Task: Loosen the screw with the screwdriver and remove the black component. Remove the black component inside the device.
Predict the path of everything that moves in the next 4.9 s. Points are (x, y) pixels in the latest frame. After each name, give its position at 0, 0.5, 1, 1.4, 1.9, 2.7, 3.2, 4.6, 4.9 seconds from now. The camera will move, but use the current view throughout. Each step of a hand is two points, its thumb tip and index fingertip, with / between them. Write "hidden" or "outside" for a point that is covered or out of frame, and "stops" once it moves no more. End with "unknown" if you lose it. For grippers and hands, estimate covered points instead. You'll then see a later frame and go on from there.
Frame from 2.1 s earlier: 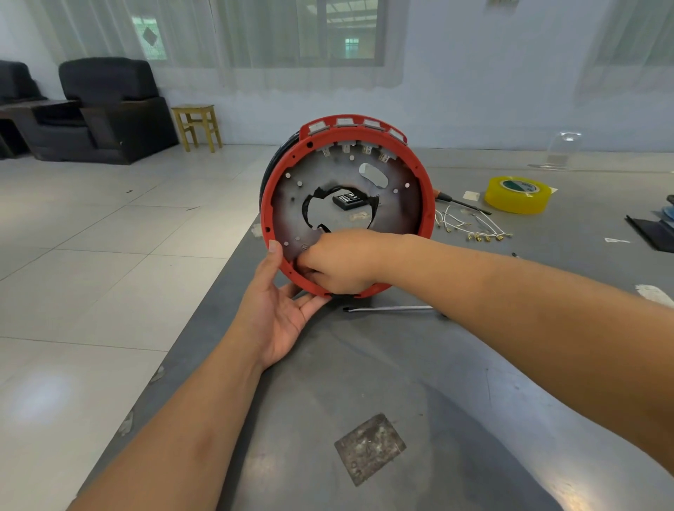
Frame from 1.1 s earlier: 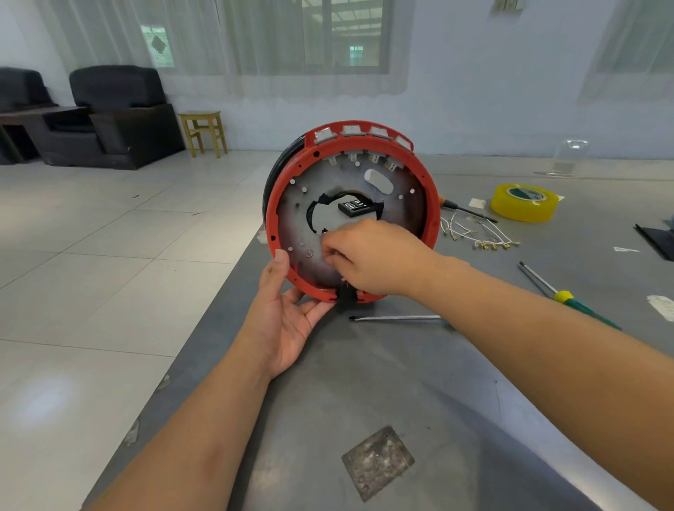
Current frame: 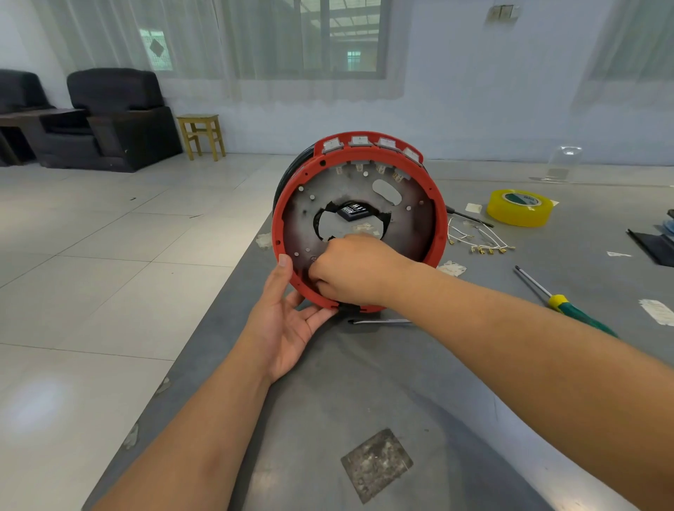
round red and black device: (359, 221) (351, 222) (334, 221) (336, 215) (331, 215) (322, 217) (324, 219) (352, 250) (347, 279)
short white wire with brass terminal: hidden (325, 253) (421, 240) (434, 239) (415, 228) (403, 230) (394, 232) stops
flathead screwdriver with teal and black handle: (400, 321) (400, 321) (400, 321) (400, 321) (400, 321) (400, 321) (456, 318) (524, 315) (524, 315)
left hand: (294, 257)/(308, 254) (292, 255)/(306, 260) (288, 253)/(290, 267) (301, 247)/(290, 259) (298, 248)/(290, 258) (287, 249)/(289, 263) (291, 250)/(289, 267) (301, 255)/(312, 288) (302, 287)/(287, 247)
right hand: (320, 273)/(327, 277) (332, 232)/(329, 239) (420, 254)/(422, 239) (440, 252)/(434, 248) (433, 226)/(431, 214) (402, 225)/(399, 229) (436, 327)/(429, 309) (405, 267)/(419, 248) (403, 288)/(409, 286)

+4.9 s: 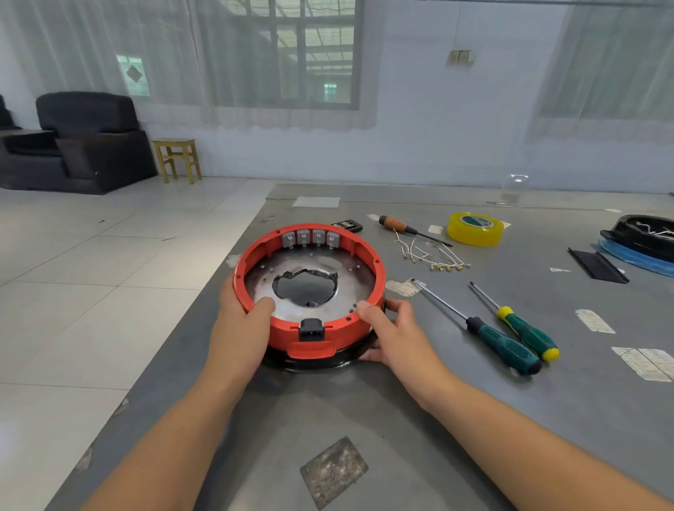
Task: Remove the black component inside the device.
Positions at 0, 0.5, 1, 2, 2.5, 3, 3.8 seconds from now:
round red and black device: (310, 295) (313, 318) (315, 313) (311, 319) stops
left hand: (266, 303)/(252, 266) (265, 302)/(239, 274) (317, 343)/(320, 326) (312, 334)/(318, 318) (313, 333)/(319, 317) (298, 351)/(290, 326) (301, 350)/(278, 305)
right hand: (360, 302)/(369, 301) (358, 316)/(345, 301) (330, 339)/(334, 327) (324, 331)/(326, 328) (324, 329)/(327, 328) (315, 311)/(315, 328) (279, 307)/(297, 329)

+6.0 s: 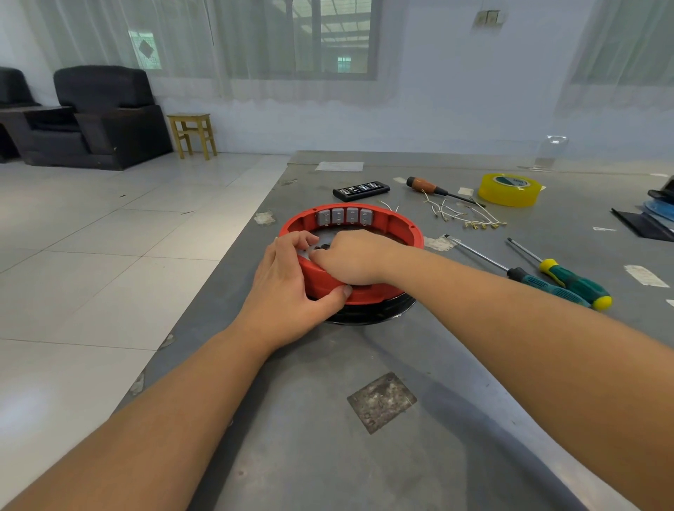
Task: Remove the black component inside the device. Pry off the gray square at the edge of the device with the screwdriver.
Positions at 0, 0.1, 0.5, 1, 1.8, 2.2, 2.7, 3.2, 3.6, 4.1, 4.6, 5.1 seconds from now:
round red and black device: (352, 263) (351, 264) (352, 263) (352, 267) (354, 259) (355, 247) (352, 244) (352, 246) (355, 262) (328, 255) (345, 262) (344, 253)
small black power socket: hidden hidden hidden (357, 243) (382, 210) (444, 216) (430, 218) stops
left hand: (344, 290)/(313, 241) (346, 290)/(316, 243) (344, 289)/(317, 236) (354, 255)/(345, 228) (346, 259)/(344, 229) (394, 261)/(369, 274) (391, 260)/(372, 273) (400, 262)/(378, 266) (383, 278)/(378, 274) (374, 271)/(370, 264) (331, 241)/(317, 270) (378, 268)/(370, 257)

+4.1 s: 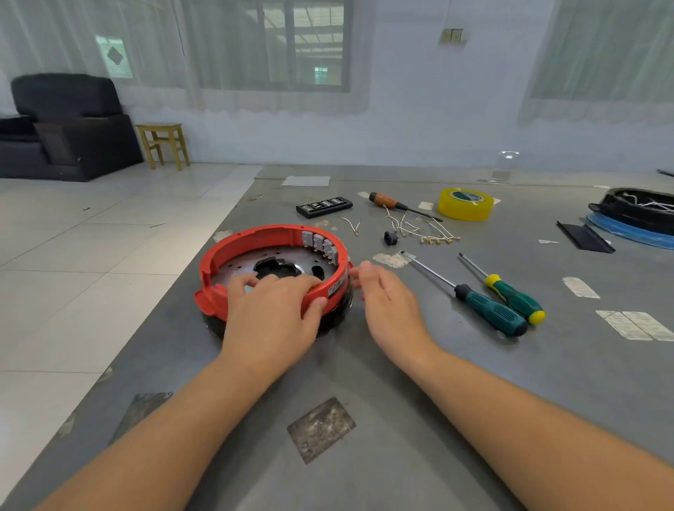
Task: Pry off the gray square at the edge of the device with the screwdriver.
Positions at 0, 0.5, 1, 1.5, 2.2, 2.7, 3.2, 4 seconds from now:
round red and black device: (275, 280) (291, 287) (290, 278) (291, 277) (290, 280) (288, 280) (275, 277) (260, 276)
flathead screwdriver with teal and black handle: (463, 292) (463, 292) (463, 292) (463, 292) (378, 272) (349, 305) (387, 311) (376, 319)
left hand: (321, 295)/(318, 288) (275, 268)/(265, 296) (320, 293)/(316, 282) (303, 300)/(299, 287) (292, 287)/(267, 231) (263, 275)/(269, 269) (287, 297)/(288, 284) (274, 286)/(282, 276)
right hand: (364, 262)/(349, 282) (327, 318)/(334, 269) (333, 314)/(337, 265) (448, 289)/(443, 254) (389, 281)/(371, 260) (365, 301)/(354, 288) (395, 307)/(407, 313) (386, 312)/(405, 317)

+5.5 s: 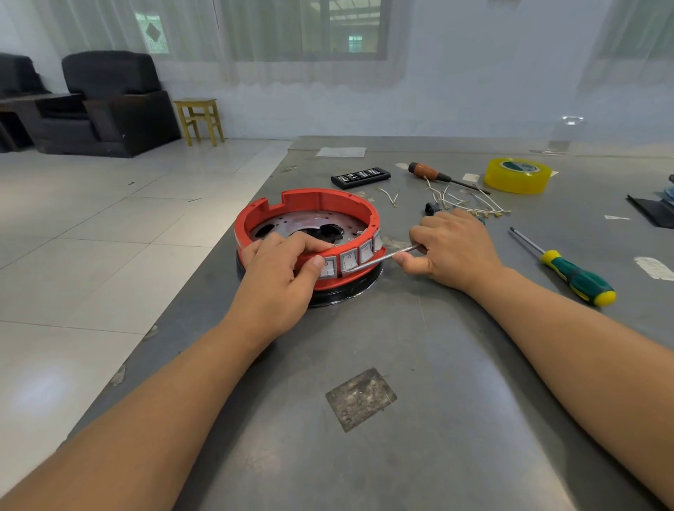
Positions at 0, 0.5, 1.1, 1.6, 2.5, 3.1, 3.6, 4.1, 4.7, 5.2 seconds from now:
flathead screwdriver with teal and black handle: (415, 249) (435, 271) (435, 269) (425, 250) (441, 268) (438, 273) (422, 257) (421, 258) (472, 254) (465, 264)
left hand: (314, 254)/(329, 243) (317, 261)/(329, 240) (326, 257)/(333, 237) (326, 261)/(334, 244) (323, 260)/(338, 243) (326, 262)/(335, 260) (325, 263)/(333, 259) (324, 264)/(336, 258) (325, 262)/(336, 253) (328, 263)/(329, 245)
right hand: (393, 251)/(430, 249) (413, 266)/(456, 279) (414, 261)/(458, 283) (394, 252)/(439, 259) (411, 267)/(465, 279) (404, 275)/(458, 285) (394, 262)/(434, 263) (395, 265)/(431, 266) (476, 250)/(491, 263) (450, 257)/(466, 245)

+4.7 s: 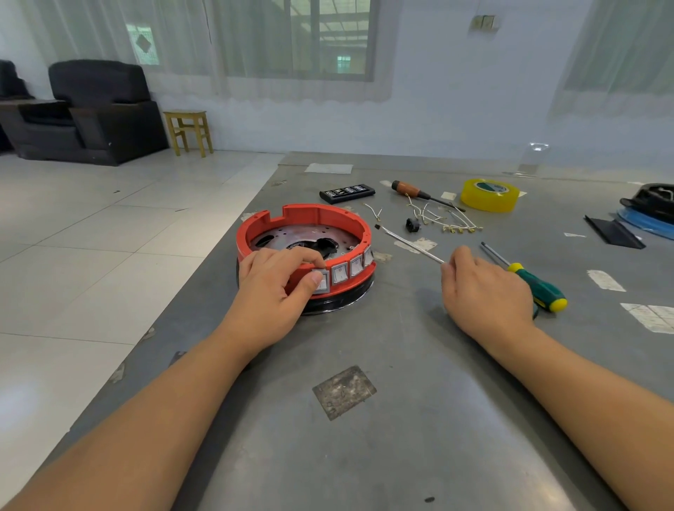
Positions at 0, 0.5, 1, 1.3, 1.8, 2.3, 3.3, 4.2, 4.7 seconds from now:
flathead screwdriver with teal and black handle: (444, 264) (439, 273) (457, 282) (457, 282) (457, 282) (457, 282) (457, 282) (422, 247) (392, 279)
gray square switch: (321, 280) (321, 280) (322, 284) (338, 273) (343, 274) (390, 224) (390, 227) (396, 225) (396, 225)
left hand: (313, 270)/(324, 262) (316, 271)/(317, 254) (321, 274)/(313, 254) (306, 276)/(327, 247) (333, 289)/(331, 265) (335, 283)/(331, 254) (328, 271)/(325, 253) (315, 272)/(314, 253) (318, 271)/(319, 269)
right hand: (448, 261)/(461, 273) (426, 268)/(440, 257) (323, 291)/(321, 268) (337, 285)/(346, 262) (343, 284)/(344, 262) (387, 230)/(390, 222) (392, 220)/(392, 216) (424, 248)/(428, 255) (375, 277)/(389, 271)

